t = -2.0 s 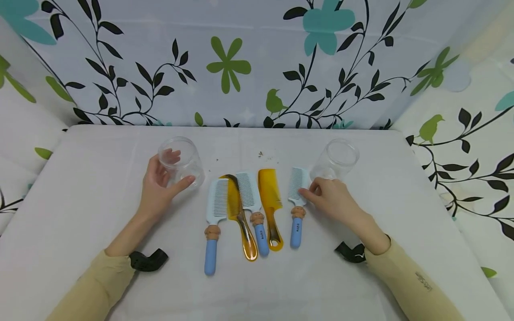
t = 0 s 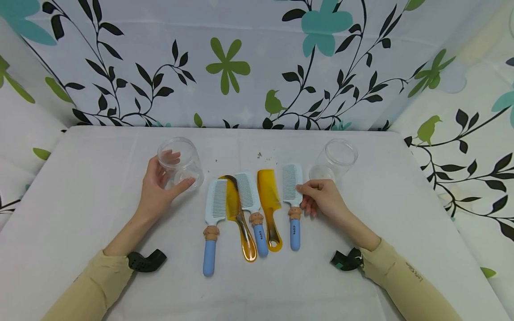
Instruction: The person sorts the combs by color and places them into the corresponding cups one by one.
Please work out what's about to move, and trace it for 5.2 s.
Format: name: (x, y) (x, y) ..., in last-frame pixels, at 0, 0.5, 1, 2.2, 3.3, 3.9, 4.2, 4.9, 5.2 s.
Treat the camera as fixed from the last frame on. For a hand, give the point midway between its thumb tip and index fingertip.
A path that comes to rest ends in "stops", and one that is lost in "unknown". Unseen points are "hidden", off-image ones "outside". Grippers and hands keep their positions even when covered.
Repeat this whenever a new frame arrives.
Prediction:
light blue comb with blue handle: (295, 206) (294, 205) (293, 203) (286, 189) (268, 169) (253, 162) (246, 161) (234, 150) (226, 144)
right hand: (293, 191) (293, 190) (294, 189) (286, 175) (271, 155) (257, 148) (250, 148) (240, 140) (235, 134)

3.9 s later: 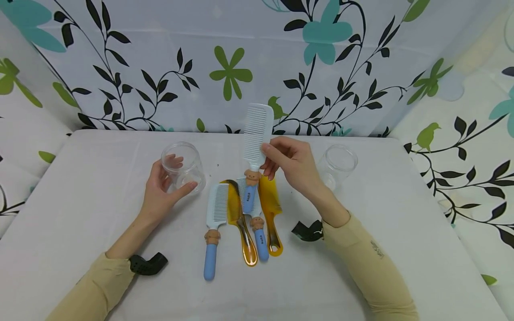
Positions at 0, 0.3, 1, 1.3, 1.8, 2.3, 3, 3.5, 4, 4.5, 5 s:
light blue comb with blue handle: (255, 166) (248, 165) (236, 154) (229, 148) (213, 141) (207, 131) (204, 130) (201, 133) (198, 137) (192, 146) (189, 153)
right hand: (259, 152) (252, 152) (243, 144) (237, 139) (222, 132) (216, 123) (216, 126) (210, 130) (205, 135) (200, 142) (194, 149)

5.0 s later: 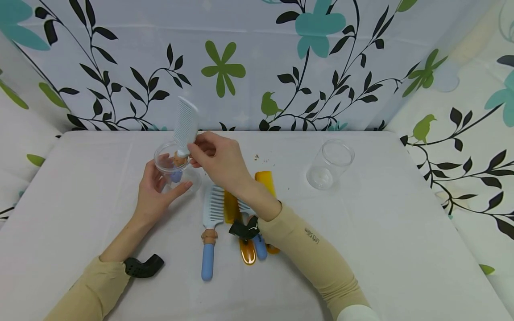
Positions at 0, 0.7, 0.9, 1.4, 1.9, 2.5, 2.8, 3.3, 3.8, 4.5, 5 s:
right hand: (186, 147) (186, 151) (186, 151) (186, 152) (185, 157) (194, 167) (202, 168) (214, 171) (227, 174) (244, 175) (246, 179)

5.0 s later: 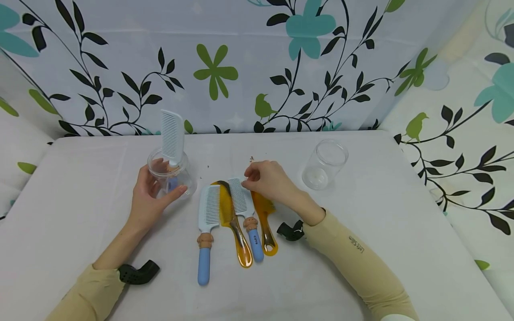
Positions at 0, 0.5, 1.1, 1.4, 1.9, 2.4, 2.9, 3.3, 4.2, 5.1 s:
right hand: (240, 181) (240, 182) (241, 183) (240, 185) (238, 187) stops

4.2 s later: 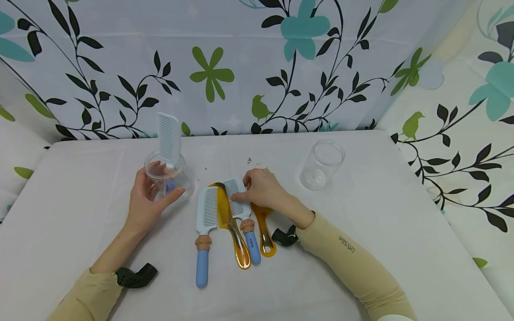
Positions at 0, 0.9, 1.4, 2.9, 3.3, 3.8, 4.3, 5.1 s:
light blue comb with blue handle: (245, 218) (248, 213) (249, 214) (250, 215) (250, 214) (248, 210) (248, 207) (245, 204)
right hand: (235, 193) (233, 193) (233, 192) (235, 194) (234, 193) (234, 188) (234, 182) (233, 178)

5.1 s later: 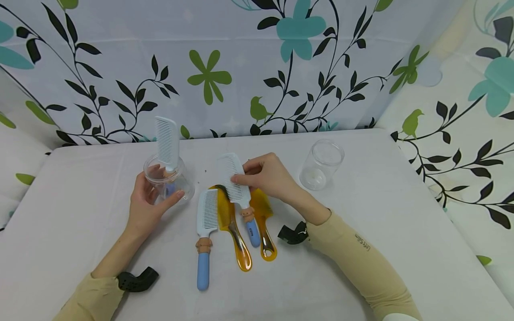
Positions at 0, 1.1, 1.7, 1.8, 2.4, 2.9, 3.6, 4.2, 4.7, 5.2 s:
light blue comb with blue handle: (244, 205) (240, 196) (239, 193) (238, 192) (239, 180) (238, 176) (240, 170) (240, 169) stops
right hand: (232, 180) (234, 168) (236, 165) (236, 163) (243, 152) (246, 148) (250, 142) (251, 142) stops

